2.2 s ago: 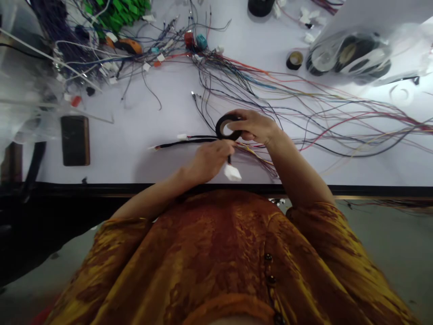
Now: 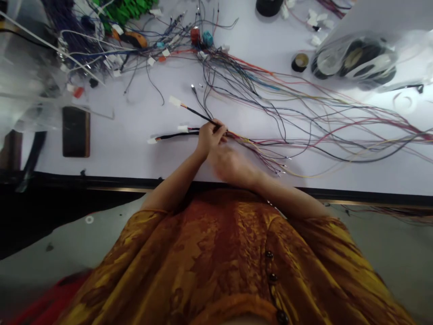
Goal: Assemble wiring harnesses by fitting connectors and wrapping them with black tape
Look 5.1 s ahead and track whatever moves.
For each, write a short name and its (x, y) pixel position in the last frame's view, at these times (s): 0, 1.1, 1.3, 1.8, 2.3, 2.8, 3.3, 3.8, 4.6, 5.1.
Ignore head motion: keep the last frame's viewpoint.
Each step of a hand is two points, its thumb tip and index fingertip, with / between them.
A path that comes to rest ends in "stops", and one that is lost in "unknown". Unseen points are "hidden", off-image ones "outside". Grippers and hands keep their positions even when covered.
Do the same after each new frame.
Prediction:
black tape roll: hidden (267, 122) (267, 122) (266, 127) (244, 116) stops
partly taped multicolored wiring harness: (227, 135) (220, 135) (224, 146) (223, 145) (222, 150) (223, 152) (221, 150) (222, 148) (223, 139) (230, 127)
left hand: (227, 127)/(224, 131) (210, 143)/(213, 138) (204, 149)/(207, 146) (204, 149)/(203, 147) (202, 151)/(208, 147) (202, 157)/(202, 158) (203, 153)/(206, 152) (203, 149)/(207, 149) (214, 139)/(212, 146) (222, 133)/(220, 140)
right hand: (225, 133)/(224, 137) (222, 143)/(222, 137) (235, 148)/(235, 143) (249, 147)/(252, 147) (247, 148)/(249, 134) (241, 153)/(240, 149) (220, 145)/(218, 144) (232, 129)/(231, 133) (239, 160)/(237, 154) (215, 119)/(203, 117)

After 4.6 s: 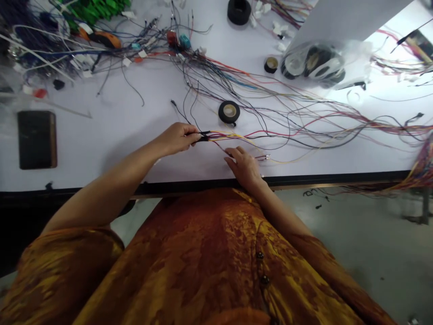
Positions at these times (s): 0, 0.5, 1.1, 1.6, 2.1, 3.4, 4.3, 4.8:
partly taped multicolored wiring harness: (208, 136) (215, 124) (210, 146) stops
left hand: (200, 137)/(199, 144) (207, 129)/(206, 137) (198, 151)/(201, 148) (197, 149)/(201, 146) (192, 124)/(194, 129) (154, 108)/(153, 113) (156, 121)/(150, 128) (158, 127)/(143, 126)
right hand: (226, 156)/(223, 151) (198, 117)/(187, 117) (211, 135)/(209, 134) (208, 138)/(206, 138) (207, 138)/(206, 140) (206, 135)/(208, 132) (210, 126)/(214, 135) unknown

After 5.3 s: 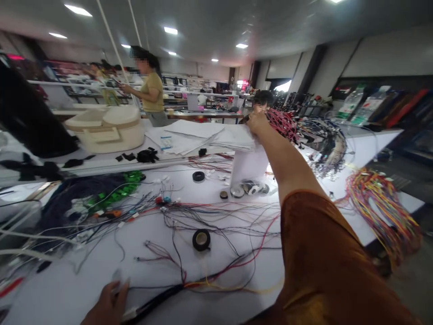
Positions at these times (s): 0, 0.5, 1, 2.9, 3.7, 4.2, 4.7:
pink wire with white connector: hidden (261, 126) (232, 213) (211, 239) stops
left hand: (125, 283)/(118, 289) (126, 277)/(121, 277) (235, 178)/(237, 183) outside (111, 297)/(108, 308) (119, 305)/(123, 295) (126, 296)/(124, 303)
right hand: (243, 121)/(247, 127) (260, 120)/(264, 114) (227, 217)/(221, 211) (231, 213)/(224, 210) (127, 301)/(133, 307) (132, 300)/(136, 308) (200, 232)/(200, 229)

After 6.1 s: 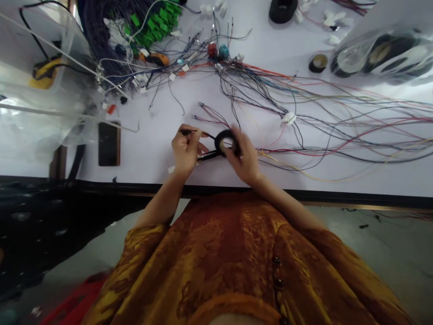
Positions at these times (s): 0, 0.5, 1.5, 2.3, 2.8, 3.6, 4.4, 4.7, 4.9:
black tape roll: (226, 139) (237, 133) (224, 147) (232, 148) (246, 147) (234, 139) (252, 148) (245, 161) (227, 163)
partly taped multicolored wiring harness: (237, 152) (241, 150) (241, 155) (237, 153) (239, 156) (247, 153) (239, 154) (237, 155) (243, 154)
left hand: (201, 127)/(198, 132) (207, 131)/(204, 133) (236, 159)/(235, 164) (241, 139)/(234, 150) (217, 145)/(219, 151) (243, 152)/(246, 154) (232, 145)/(229, 144) (236, 141)/(233, 144) (242, 140)/(240, 145)

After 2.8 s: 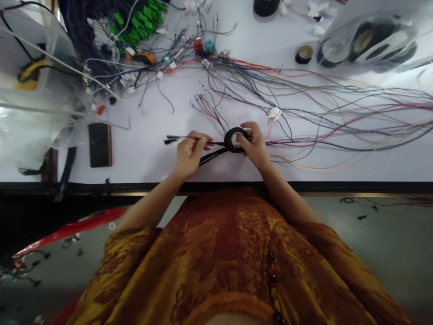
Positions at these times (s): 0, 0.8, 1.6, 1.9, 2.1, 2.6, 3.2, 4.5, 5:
black tape roll: (236, 140) (222, 131) (243, 141) (237, 155) (218, 157) (220, 139) (245, 141) (221, 137) (221, 137)
left hand: (206, 138)/(208, 145) (232, 144)/(235, 146) (222, 138)/(220, 138) (226, 134)/(223, 137) (232, 133)/(230, 138) (230, 162)/(234, 163) (226, 148)/(229, 145) (229, 150)/(232, 152) (227, 155)/(232, 157)
right hand: (235, 135)/(237, 127) (233, 147)/(232, 149) (241, 144)/(244, 130) (234, 158)/(236, 141) (222, 166)/(222, 148) (226, 139)/(228, 134) (244, 145)/(249, 139) (241, 136)/(235, 134) (232, 135)/(229, 134)

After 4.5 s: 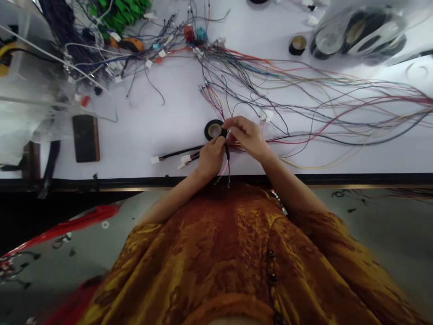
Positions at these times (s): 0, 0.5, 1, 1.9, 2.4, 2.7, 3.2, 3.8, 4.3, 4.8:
black tape roll: (215, 131) (215, 131) (232, 137) (207, 115) (186, 96) stops
pink wire with white connector: (267, 116) (267, 116) (267, 116) (267, 116) (267, 116) (267, 116) (267, 111) (259, 79) (157, 101) (170, 90)
left hand: (223, 144)/(227, 146) (221, 149)/(226, 152) (219, 142)/(220, 146) (223, 139)/(225, 143) (214, 135)/(219, 139) (211, 130)/(214, 137) (214, 148)/(217, 139) (213, 148)/(217, 145) stops
right hand: (235, 130)/(229, 128) (226, 130)/(223, 129) (230, 147)/(230, 141) (211, 151)/(213, 158) (206, 114)/(207, 120) (221, 140)/(221, 144) (240, 131)/(233, 132) (254, 113)/(244, 109) (175, 109)/(177, 115) (205, 83)/(203, 88)

